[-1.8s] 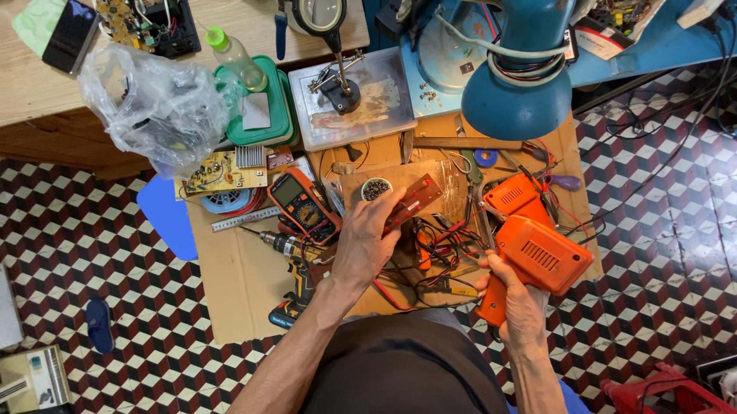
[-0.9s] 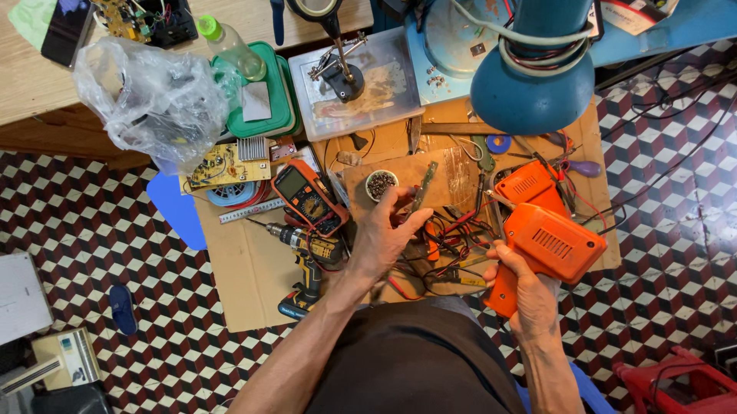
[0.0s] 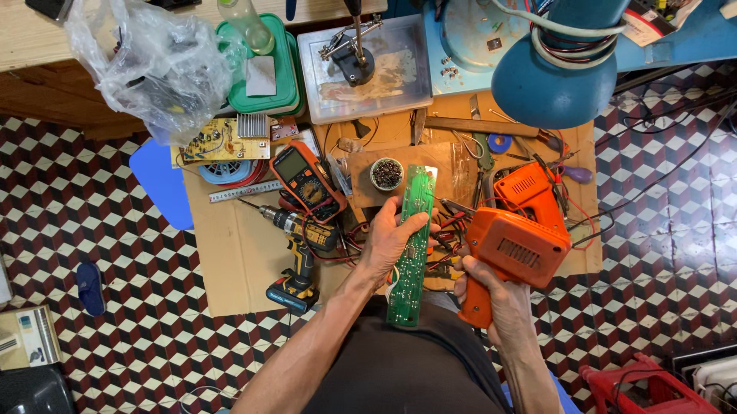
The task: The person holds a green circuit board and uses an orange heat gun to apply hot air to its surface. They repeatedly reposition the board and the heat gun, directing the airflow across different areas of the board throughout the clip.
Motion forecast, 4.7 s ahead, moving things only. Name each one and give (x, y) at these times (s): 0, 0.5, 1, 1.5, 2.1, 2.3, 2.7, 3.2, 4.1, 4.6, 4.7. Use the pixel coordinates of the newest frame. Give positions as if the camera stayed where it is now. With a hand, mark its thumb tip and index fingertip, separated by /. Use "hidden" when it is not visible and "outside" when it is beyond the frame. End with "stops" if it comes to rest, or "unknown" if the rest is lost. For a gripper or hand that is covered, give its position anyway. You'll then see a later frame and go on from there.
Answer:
long green circuit board with reddish back: (411, 246) (345, 241) (351, 253) (399, 244) stops
orange heat gun: (512, 251) (487, 228) (461, 221) (519, 248) (502, 245) stops
left hand: (423, 214)/(418, 200) (343, 206)/(341, 200) (344, 221)/(349, 209) (404, 214)/(404, 197) (415, 213)/(414, 201) (416, 214)/(416, 204) (415, 214)/(414, 204) stops
right hand: (470, 263)/(469, 249) (447, 237)/(448, 233) (424, 233)/(426, 228) (472, 251)/(470, 241) (462, 258)/(457, 248) (461, 258)/(458, 250) stops

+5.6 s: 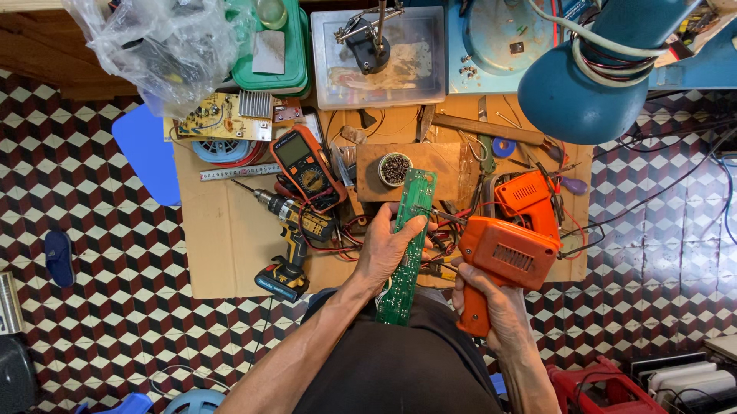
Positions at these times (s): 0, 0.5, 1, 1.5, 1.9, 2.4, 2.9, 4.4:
long green circuit board with reddish back: (407, 247) (407, 248) (406, 247) (407, 248) (408, 250) (410, 251) (408, 247) (436, 228)
orange heat gun: (506, 256) (503, 256) (505, 257) (504, 256) (505, 257) (505, 259) (514, 259) (548, 212)
left hand: (423, 218)/(417, 210) (423, 219)/(417, 211) (422, 219)/(416, 212) (423, 220)/(416, 215) (424, 221)/(415, 217) (426, 222)/(418, 219) (426, 219)/(417, 215) (461, 241)/(460, 190)
right hand: (465, 270)/(459, 261) (463, 269)/(458, 259) (464, 270)/(459, 261) (465, 271)/(457, 263) (468, 271)/(462, 267) (467, 275)/(459, 268) (474, 272)/(469, 259) (519, 207)/(512, 200)

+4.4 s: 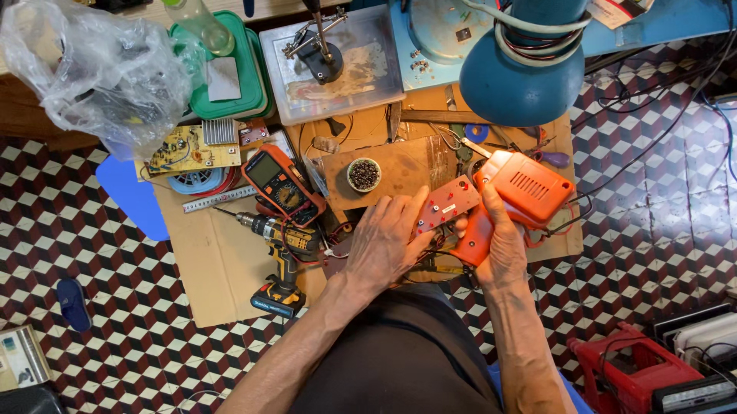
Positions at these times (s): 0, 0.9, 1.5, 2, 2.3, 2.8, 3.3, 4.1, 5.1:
long green circuit board with reddish back: (405, 227) (409, 222) (400, 224) (357, 239) (307, 240) (325, 245) (363, 246) (385, 250) (386, 250)
orange heat gun: (518, 194) (512, 186) (519, 196) (485, 239) (443, 221) (436, 219) (475, 229) (482, 259) (478, 261)
left hand: (433, 236)/(423, 185) (426, 237)/(426, 206) (417, 217)/(419, 191) (335, 209)/(356, 190) (272, 210)/(303, 196) (297, 214)/(319, 193) (340, 212)/(370, 201) (370, 213)/(397, 210) (371, 215)/(396, 213)
right hand: (487, 194)/(482, 187) (469, 189)/(472, 183) (486, 196)/(475, 194) (442, 250)/(442, 237) (404, 235)/(408, 227) (400, 236)/(412, 214) (431, 242)/(436, 229) (443, 273)/(438, 262) (440, 273)/(436, 263)

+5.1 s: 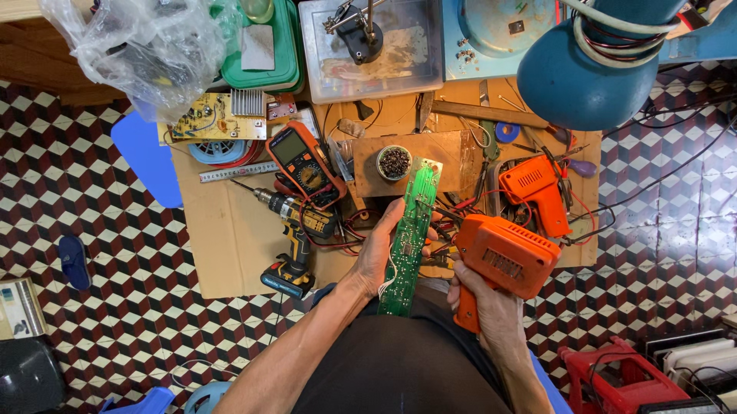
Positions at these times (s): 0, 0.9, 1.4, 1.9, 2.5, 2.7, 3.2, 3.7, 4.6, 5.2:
orange heat gun: (503, 259) (506, 260) (504, 259) (503, 261) (505, 263) (502, 263) (503, 264) (507, 263) (506, 265) (537, 263)
right hand: (462, 267)/(457, 257) (463, 269)/(460, 258) (462, 269)/(458, 260) (461, 271)/(457, 262) (462, 271)/(457, 262) (460, 270)/(456, 261) (461, 273)/(459, 268) (466, 271)/(464, 264) (464, 275)/(462, 267) (496, 264)/(491, 255)

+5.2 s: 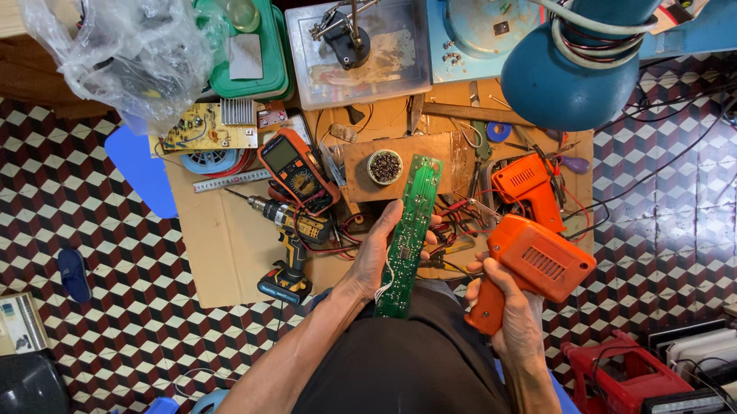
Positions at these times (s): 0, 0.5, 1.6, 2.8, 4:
long green circuit board with reddish back: (409, 237) (416, 194) (408, 211) (412, 207) (445, 189)
orange heat gun: (533, 262) (543, 251) (530, 250) (534, 251) (563, 227)
left hand: (395, 204)/(423, 205) (437, 197)/(432, 175) (430, 187)/(429, 179) (403, 168)/(436, 179) (446, 143)/(467, 147)
right hand: (492, 264)/(488, 255) (502, 253)/(494, 244) (492, 253)/(484, 244) (497, 256)/(488, 244) (528, 229)/(516, 221)

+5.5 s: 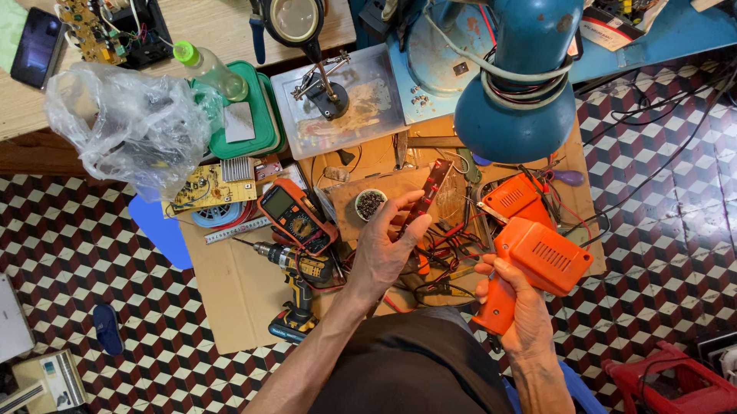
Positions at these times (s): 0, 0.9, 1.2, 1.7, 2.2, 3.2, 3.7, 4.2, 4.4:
long green circuit board with reddish back: (408, 227) (291, 274) (306, 283) (310, 279) (337, 278) (371, 286) (331, 290) stops
orange heat gun: (536, 260) (438, 246) (436, 250) (436, 250) (469, 258) (515, 268) (454, 264) (442, 256) (443, 253)
left hand: (427, 221)/(419, 193) (274, 249)/(282, 228) (279, 250)/(305, 233) (282, 246)/(310, 230) (310, 245)/(336, 224) (362, 252)/(374, 237) (319, 261)/(321, 244) stops
right hand: (502, 265)/(492, 257) (402, 261)/(409, 251) (403, 266)/(414, 240) (407, 268)/(427, 232) (427, 272)/(431, 259) (468, 274)/(468, 260) (427, 271)/(429, 251) (433, 267)/(420, 251) (450, 253)/(434, 241)

